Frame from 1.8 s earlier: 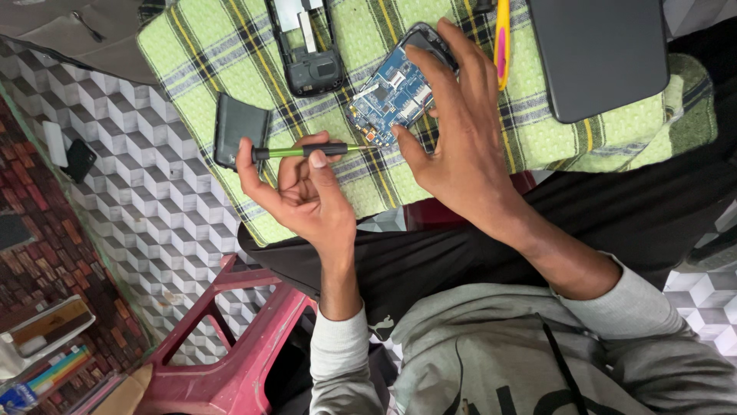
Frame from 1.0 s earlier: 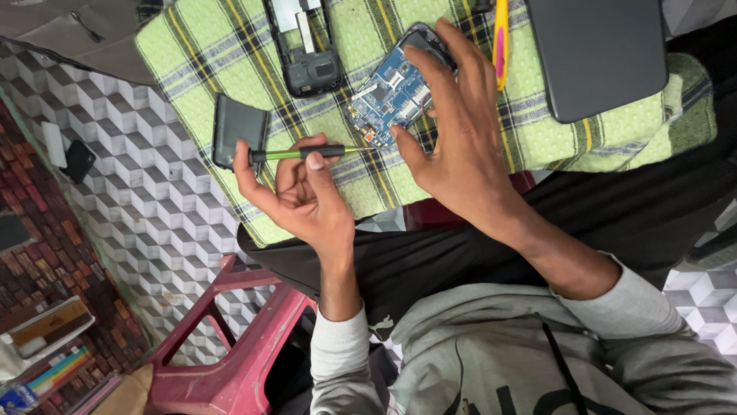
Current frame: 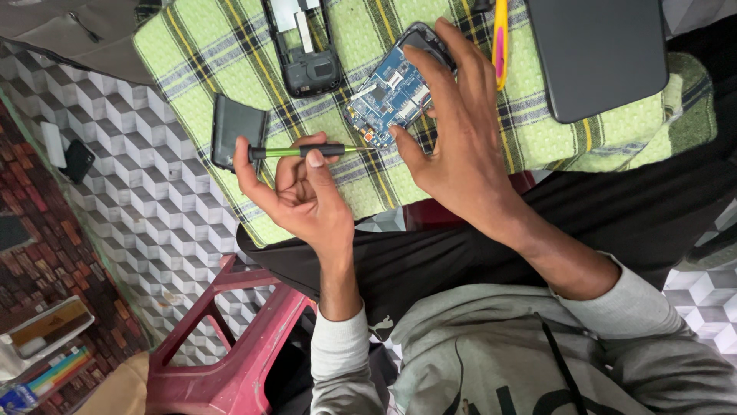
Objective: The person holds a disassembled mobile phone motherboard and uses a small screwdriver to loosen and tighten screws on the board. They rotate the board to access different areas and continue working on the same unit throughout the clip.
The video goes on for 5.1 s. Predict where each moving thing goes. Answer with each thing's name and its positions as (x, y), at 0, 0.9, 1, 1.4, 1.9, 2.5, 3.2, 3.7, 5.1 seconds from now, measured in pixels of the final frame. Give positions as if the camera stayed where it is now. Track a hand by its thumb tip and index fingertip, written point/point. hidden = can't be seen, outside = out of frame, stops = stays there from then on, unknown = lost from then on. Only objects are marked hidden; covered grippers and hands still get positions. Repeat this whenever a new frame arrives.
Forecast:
green and black screwdriver: (304, 151) (304, 152) (304, 152) (304, 152) (305, 155) (325, 177) (344, 182) stops
left hand: (315, 154)/(242, 141) (315, 154)/(243, 149) (315, 155)/(241, 145) (315, 154)/(244, 149) (316, 157)/(243, 153) (338, 177)/(270, 191) (351, 181)/(296, 204) (353, 180)/(302, 202) (356, 179)/(310, 201)

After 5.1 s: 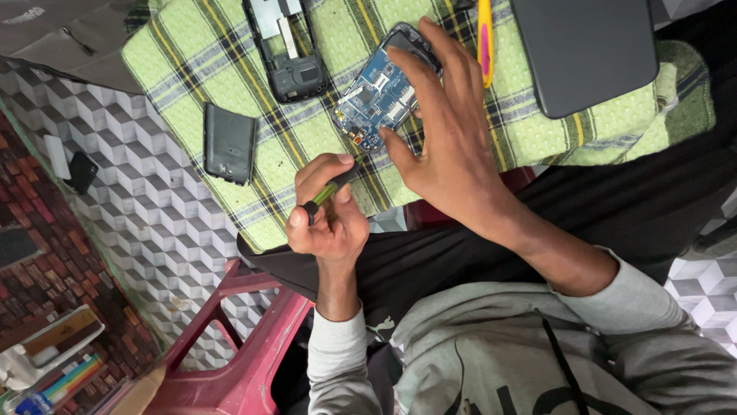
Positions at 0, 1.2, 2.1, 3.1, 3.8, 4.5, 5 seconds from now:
green and black screwdriver: (334, 186) (336, 188) (337, 188) (332, 165) (331, 154) (321, 168) (313, 168)
phone body with blue motherboard: (386, 88) (385, 88) (385, 88) (386, 86) (384, 88) (378, 98) (373, 99)
left hand: (344, 181)/(293, 208) (346, 180)/(301, 211) (347, 180)/(301, 211) (353, 166)/(286, 163) (345, 166)/(303, 159) (349, 162)/(299, 164) (344, 167)/(288, 162)
right hand: (387, 130)/(395, 52) (387, 131)/(395, 55) (386, 131)/(394, 53) (387, 130)/(398, 61) (386, 128)/(394, 57) (382, 135)/(384, 67) (381, 136)/(382, 70)

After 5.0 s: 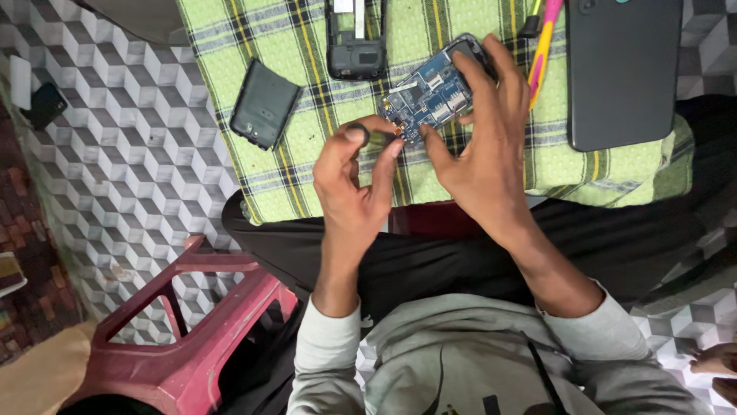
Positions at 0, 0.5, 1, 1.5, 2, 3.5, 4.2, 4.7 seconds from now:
green and black screwdriver: (373, 137) (369, 146) (377, 147) (384, 149) (328, 132) (380, 150) (396, 149) (382, 153)
left hand: (397, 145)/(358, 124) (392, 148)/(353, 139) (403, 144)/(361, 139) (406, 142)/(371, 136) (346, 140)/(278, 123) (394, 157)/(350, 152) (411, 148)/(390, 144) (397, 152)/(358, 160)
right hand: (427, 129)/(457, 63) (427, 128)/(457, 64) (427, 128)/(455, 64) (425, 131)/(455, 58) (431, 145)/(452, 62) (430, 145)/(460, 61) (433, 142)/(461, 62) (434, 140)/(463, 57)

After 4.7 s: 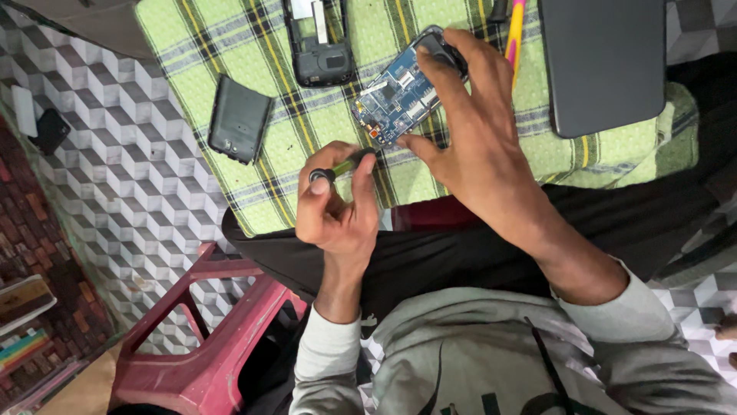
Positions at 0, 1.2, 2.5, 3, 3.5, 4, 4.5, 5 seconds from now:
green and black screwdriver: (348, 165) (351, 161) (355, 164) (353, 168) (350, 162) (345, 161) (364, 171) (353, 168)
left hand: (366, 160)/(320, 177) (364, 159)/(329, 167) (370, 162)/(330, 181) (374, 158)/(322, 184) (383, 174)/(323, 179) (363, 168)/(318, 176) (374, 162)/(343, 178) (370, 165)/(322, 183)

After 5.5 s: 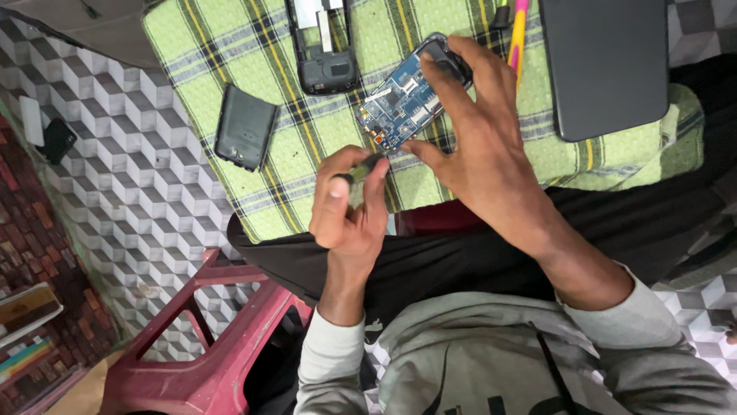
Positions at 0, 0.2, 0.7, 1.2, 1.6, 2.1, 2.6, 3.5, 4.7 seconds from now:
green and black screwdriver: (362, 171) (357, 166) (367, 174) (352, 167) (349, 165) (347, 159) (351, 176) (357, 174) (357, 169)
left hand: (379, 162)/(331, 177) (366, 168)/(334, 160) (383, 169)/(349, 192) (374, 159)/(316, 180) (373, 169)/(315, 176) (366, 165)/(321, 165) (367, 172)/(328, 189) (379, 164)/(326, 197) (371, 165)/(329, 179)

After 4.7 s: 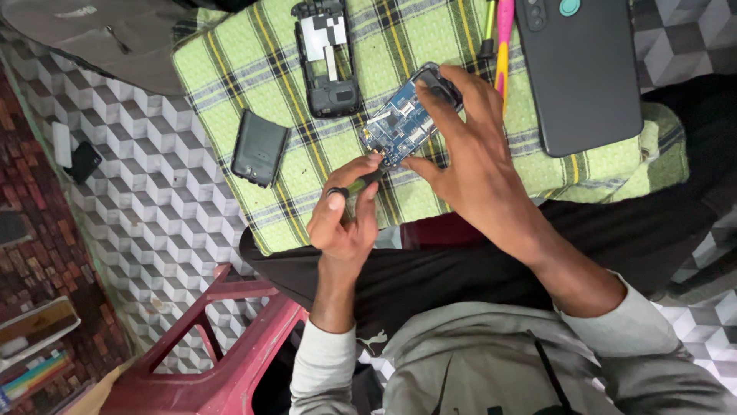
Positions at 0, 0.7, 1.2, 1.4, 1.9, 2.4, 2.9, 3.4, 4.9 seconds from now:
green and black screwdriver: (359, 184) (352, 195) (364, 190) (365, 191) (369, 193) (367, 194) (365, 188) (354, 174) (281, 196)
phone body with blue motherboard: (411, 116) (410, 115) (410, 117) (412, 116) (412, 116) (410, 116) (410, 115) (409, 115) (402, 149)
left hand: (372, 181)/(334, 193) (368, 186)/(331, 189) (385, 180)/(340, 206) (385, 180)/(342, 206) (384, 188)/(361, 199) (381, 187)/(348, 208) (392, 193)/(348, 198) (365, 173)/(329, 169) (301, 196)/(238, 191)
right hand: (408, 167)/(421, 86) (409, 165)/(420, 84) (411, 164)/(420, 88) (412, 163)/(421, 86) (410, 166)/(419, 88) (409, 164)/(420, 85) (409, 165)/(419, 85) (406, 165)/(417, 84) (396, 181)/(383, 113)

